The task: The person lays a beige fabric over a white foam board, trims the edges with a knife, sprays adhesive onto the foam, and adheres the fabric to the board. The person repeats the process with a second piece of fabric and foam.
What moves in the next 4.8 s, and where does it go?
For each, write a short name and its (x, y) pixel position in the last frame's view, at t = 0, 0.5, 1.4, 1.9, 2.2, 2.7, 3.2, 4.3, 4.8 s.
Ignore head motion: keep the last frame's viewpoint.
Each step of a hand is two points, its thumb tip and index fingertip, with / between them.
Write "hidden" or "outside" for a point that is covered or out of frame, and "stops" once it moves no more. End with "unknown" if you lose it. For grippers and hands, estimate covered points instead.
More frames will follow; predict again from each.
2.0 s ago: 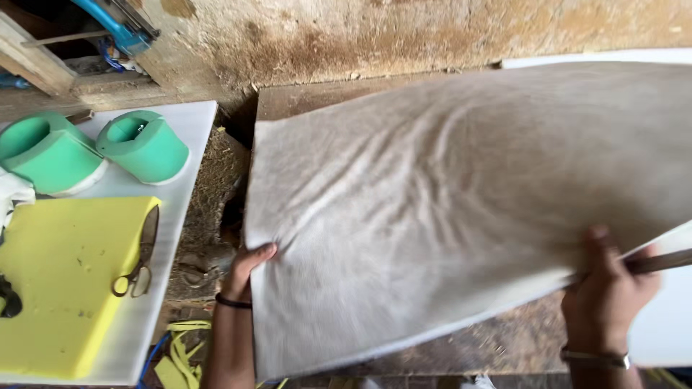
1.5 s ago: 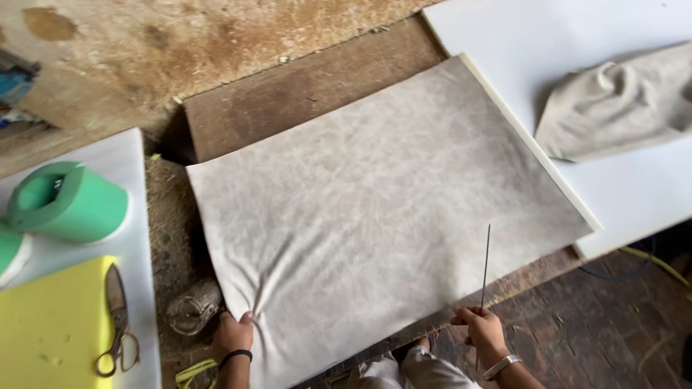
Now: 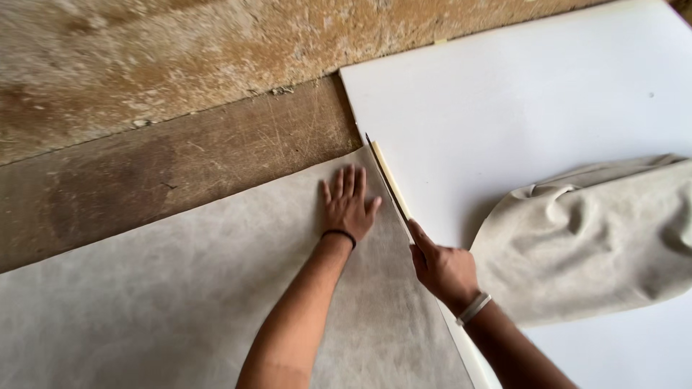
long metal knife blade: (391, 189) (369, 152) (379, 172) (398, 195) (385, 171) (407, 229) (438, 303) outside (409, 231)
left hand: (376, 196)/(358, 168) (372, 178)/(358, 152) (377, 181)/(364, 154) (379, 183)/(366, 157) (379, 184)/(365, 158) (399, 232)/(380, 199) (428, 311)/(408, 275) outside/(445, 356) (370, 219)/(355, 189)
right hand: (413, 246)/(409, 221) (386, 198)/(381, 178) (402, 222)/(395, 200) (420, 251)/(416, 228) (404, 219)/(399, 198) (429, 289)/(424, 262) (466, 373)/(461, 345) outside (428, 256)/(429, 247)

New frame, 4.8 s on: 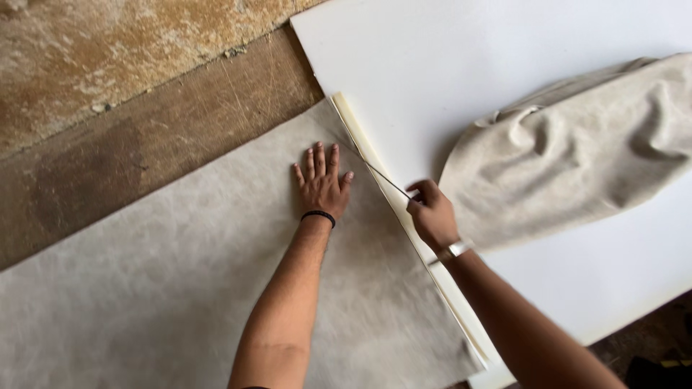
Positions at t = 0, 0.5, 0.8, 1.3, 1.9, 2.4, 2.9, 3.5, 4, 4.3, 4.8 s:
beige fabric sheet with dark backing: (238, 281) (238, 281) (238, 281) (238, 281) (238, 281) (238, 281) (200, 290) (228, 278) (247, 274) stops
long metal knife blade: (389, 180) (474, 48) (602, 127) hidden hidden (568, 191) (374, 251) (411, 249) (375, 226) (362, 234) (362, 234)
cream foam strip: (405, 216) (466, 188) (468, 177) stops
large white foam sheet: (519, 151) (519, 151) (519, 151) (512, 133) (551, 135) (558, 133) (480, 140) stops
left hand: (351, 173)/(332, 144) (353, 155)/(336, 128) (360, 158)/(342, 130) (416, 269)/(385, 236) (478, 345)/(492, 308) (505, 358)/(483, 321) outside outside outside outside (123, 369)/(87, 363)
right hand: (410, 203)/(412, 195) (464, 111)/(474, 114) (567, 190)/(575, 188) (689, 239)/(684, 236) outside (577, 245)/(578, 234) (413, 288)/(420, 278) (434, 301)/(448, 298) (409, 266)/(414, 247) (357, 291)/(354, 271) outside/(209, 362)

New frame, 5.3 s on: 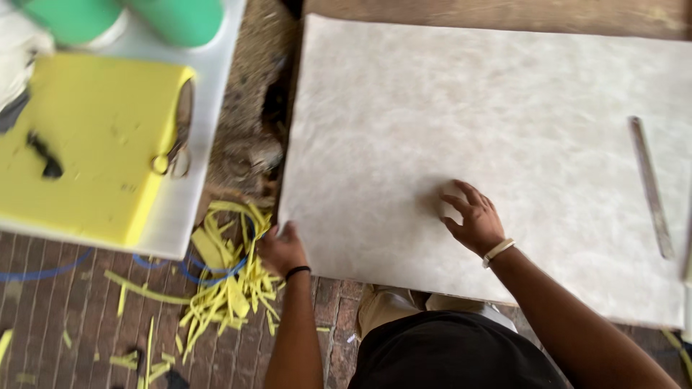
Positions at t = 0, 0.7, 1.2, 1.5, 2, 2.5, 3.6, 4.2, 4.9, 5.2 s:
beige fabric sheet with dark backing: (487, 168) (551, 163) (591, 169) (578, 167) (585, 174) (634, 173) (646, 156) stops
metal spray gun: (257, 157) (257, 157) (257, 157) (257, 157) (257, 157) (257, 157) (278, 144) (261, 111) outside (687, 1)
blue air hose: (200, 270) (200, 270) (200, 270) (200, 270) (200, 270) (200, 270) (200, 270) (200, 270) (468, 225) (523, 237)
left hand: (295, 225)/(277, 230) (622, 195)/(614, 191) (555, 233)/(537, 222) (646, 263)/(613, 212) (641, 301)/(630, 261) (616, 249)/(602, 224) (302, 142)/(259, 119) (274, 96)/(192, 58) (414, 261)/(402, 278) (446, 276)/(430, 292)
right hand: (447, 220)/(447, 194) (667, 198)/(679, 181) (642, 166)/(645, 142) (601, 164)/(623, 130) (625, 113)/(636, 89) (657, 137)/outside (362, 210)/(359, 186) (285, 171)/(310, 139) (543, 56)/(543, 48) (613, 58)/(608, 58)

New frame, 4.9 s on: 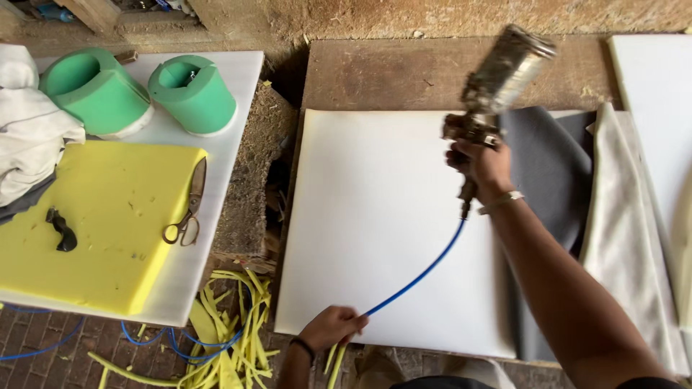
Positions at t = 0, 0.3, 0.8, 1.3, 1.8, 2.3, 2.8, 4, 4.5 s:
metal spray gun: (492, 103) (556, 110) (573, 97) (475, 78) (399, 121) (346, 247) (484, 279) (479, 195) (510, 230)
blue air hose: (416, 281) (444, 296) (459, 287) (403, 281) (402, 298) (404, 352) (434, 356) (444, 341) (434, 348)
left hand: (367, 315)/(357, 332) (396, 330)/(382, 347) (403, 352)/(388, 370) (356, 353)/(350, 370) (338, 386)/outside outside (412, 381)/(390, 369) (398, 373)/(375, 377) (426, 366)/(403, 362)
right hand: (458, 143)/(458, 137) (513, 146)/(510, 145) (532, 129)/(533, 127) (445, 117)/(447, 118) (387, 156)/(389, 156) (362, 256)/(356, 248) (504, 306)/(483, 281) (466, 219)/(460, 213) (506, 255)/(492, 239)

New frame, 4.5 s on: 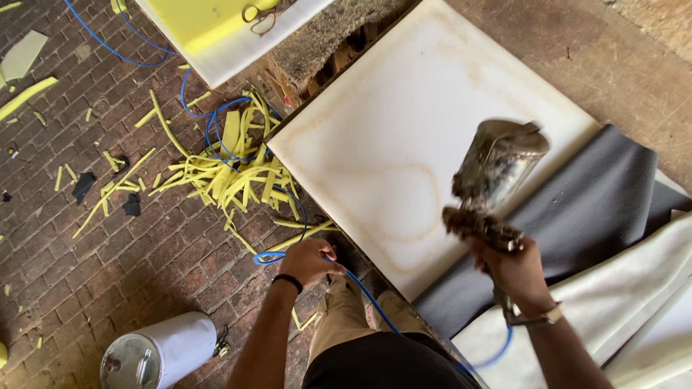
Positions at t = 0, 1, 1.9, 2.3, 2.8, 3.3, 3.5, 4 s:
metal spray gun: (489, 194) (643, 156) (553, 148) (430, 135) (355, 108) (378, 40) (353, 30) (331, 44)
blue air hose: (368, 294) (419, 294) (385, 297) (318, 273) (244, 238) (236, 168) (235, 127) (231, 129)
left hand: (343, 270)/(330, 258) (355, 259)/(341, 248) (320, 253)/(304, 241) (279, 233)/(269, 220) (226, 197)/(225, 185) (198, 139)/(195, 130) (204, 126)/(205, 119) (211, 134)/(218, 129)
right hand: (475, 239)/(476, 222) (570, 202)/(585, 186) (507, 193)/(513, 181) (407, 185)/(413, 173) (335, 159)/(341, 159) (352, 77)/(364, 83) (330, 62)/(351, 64) (307, 88)/(333, 77)

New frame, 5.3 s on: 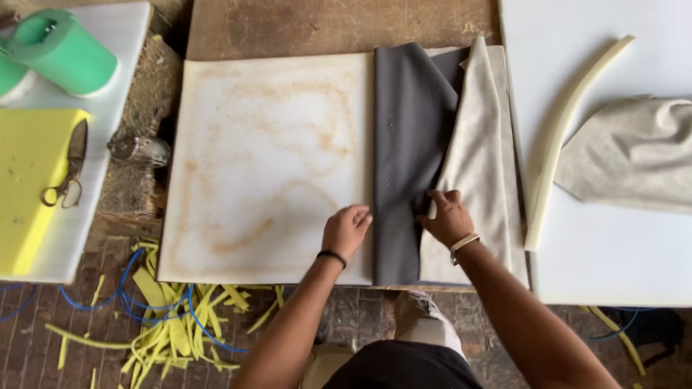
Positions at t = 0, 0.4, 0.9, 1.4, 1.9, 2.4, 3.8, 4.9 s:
beige fabric sheet with dark backing: (443, 168) (439, 160) (438, 159) (442, 163) (448, 162) (440, 175) (330, 205) (284, 192)
left hand: (367, 220)/(363, 211) (387, 187)/(383, 188) (466, 240)/(442, 217) (464, 229)/(470, 212) (453, 209)/(461, 191) (364, 221)/(359, 213) (137, 286)/(134, 286) (182, 274)/(179, 277)
right hand: (421, 223)/(431, 194) (439, 213)/(436, 194) (467, 206)/(465, 188) (486, 148)/(487, 115) (482, 116)/(497, 109) (526, 50)/(498, 41) unknown

